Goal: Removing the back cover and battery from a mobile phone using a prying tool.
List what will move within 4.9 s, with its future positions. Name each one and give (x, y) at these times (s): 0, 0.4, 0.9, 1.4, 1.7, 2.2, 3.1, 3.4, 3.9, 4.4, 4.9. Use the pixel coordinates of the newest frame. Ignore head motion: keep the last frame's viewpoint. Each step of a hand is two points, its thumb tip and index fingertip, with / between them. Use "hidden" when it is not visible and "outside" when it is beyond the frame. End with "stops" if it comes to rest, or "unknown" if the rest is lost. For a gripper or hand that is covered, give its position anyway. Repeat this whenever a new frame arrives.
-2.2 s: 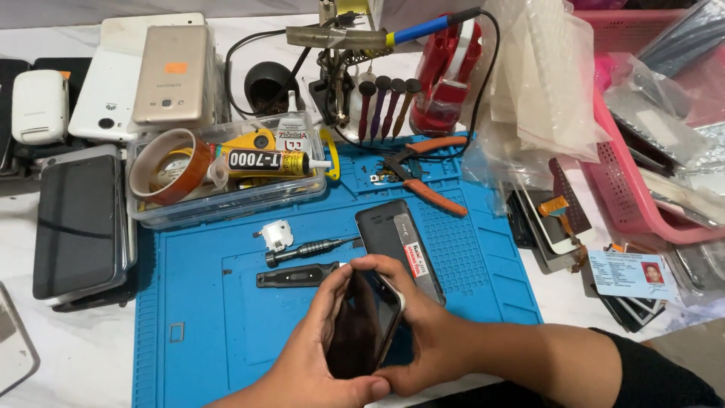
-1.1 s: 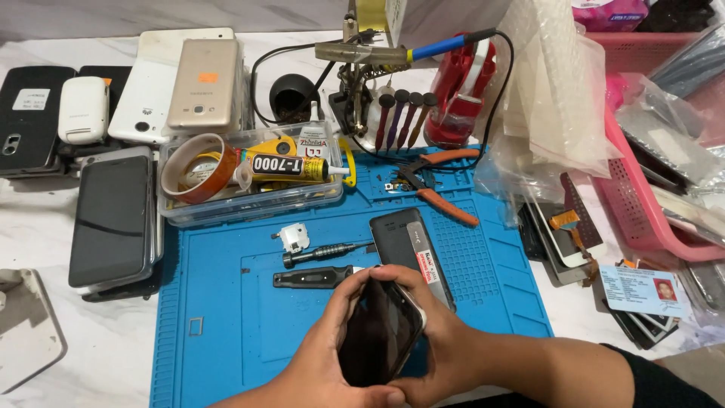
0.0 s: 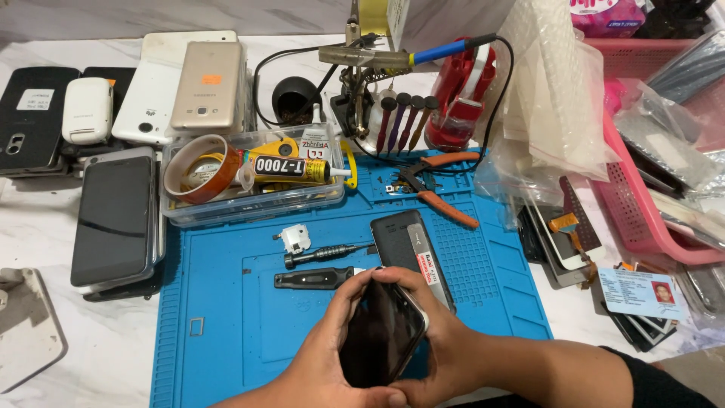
right hand: (394, 386)/(378, 274) (393, 387)/(378, 273) (391, 386)/(377, 272) (387, 376)/(370, 256) (387, 383)/(375, 267) (389, 387)/(378, 272) stops

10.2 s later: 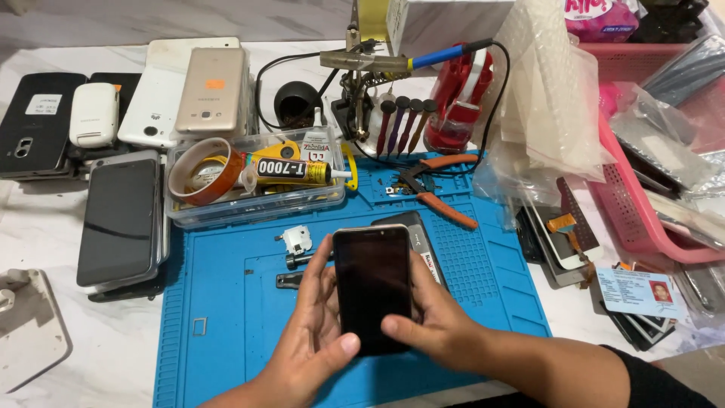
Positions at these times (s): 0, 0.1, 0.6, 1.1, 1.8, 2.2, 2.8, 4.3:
black smartphone with silver edge: (374, 290) (373, 290) (386, 286) (377, 281) (371, 318) stops
left hand: (354, 331)/(329, 236) (340, 327)/(321, 233) (323, 335)/(353, 254) (360, 303)/(359, 258) (387, 350)/(380, 272) stops
right hand: (386, 321)/(377, 247) (389, 295)/(383, 238) (395, 270)/(387, 252) (402, 272)/(403, 255) (393, 325)/(384, 231) (394, 321)/(383, 242) (392, 323)/(382, 241) (392, 331)/(384, 246)

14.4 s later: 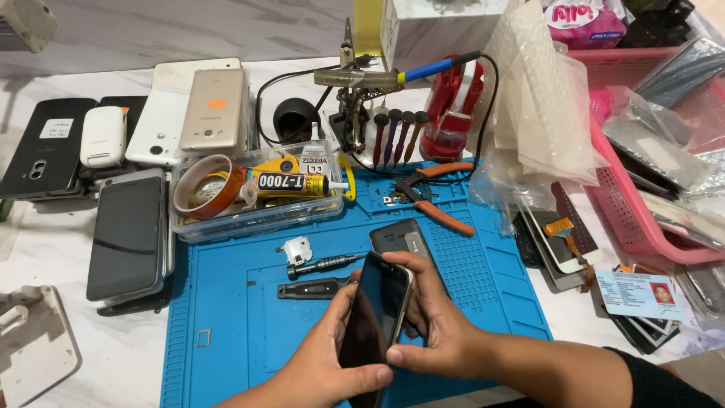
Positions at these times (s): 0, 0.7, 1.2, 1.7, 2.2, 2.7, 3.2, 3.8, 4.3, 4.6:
black smartphone with silver edge: (374, 330) (375, 330) (376, 332) (376, 333) (376, 333) (356, 278) (362, 271) stops
left hand: (386, 356)/(382, 277) (387, 355)/(382, 277) (388, 361)/(385, 278) (387, 363)/(384, 279) (390, 370)/(385, 282) (343, 305)/(328, 257) (339, 302)/(339, 261) stops
right hand: (392, 350)/(383, 258) (398, 349)/(387, 260) (401, 353)/(387, 263) (398, 361)/(388, 266) (397, 363)/(389, 268) (389, 296)/(380, 268) (394, 289)/(389, 265) stops

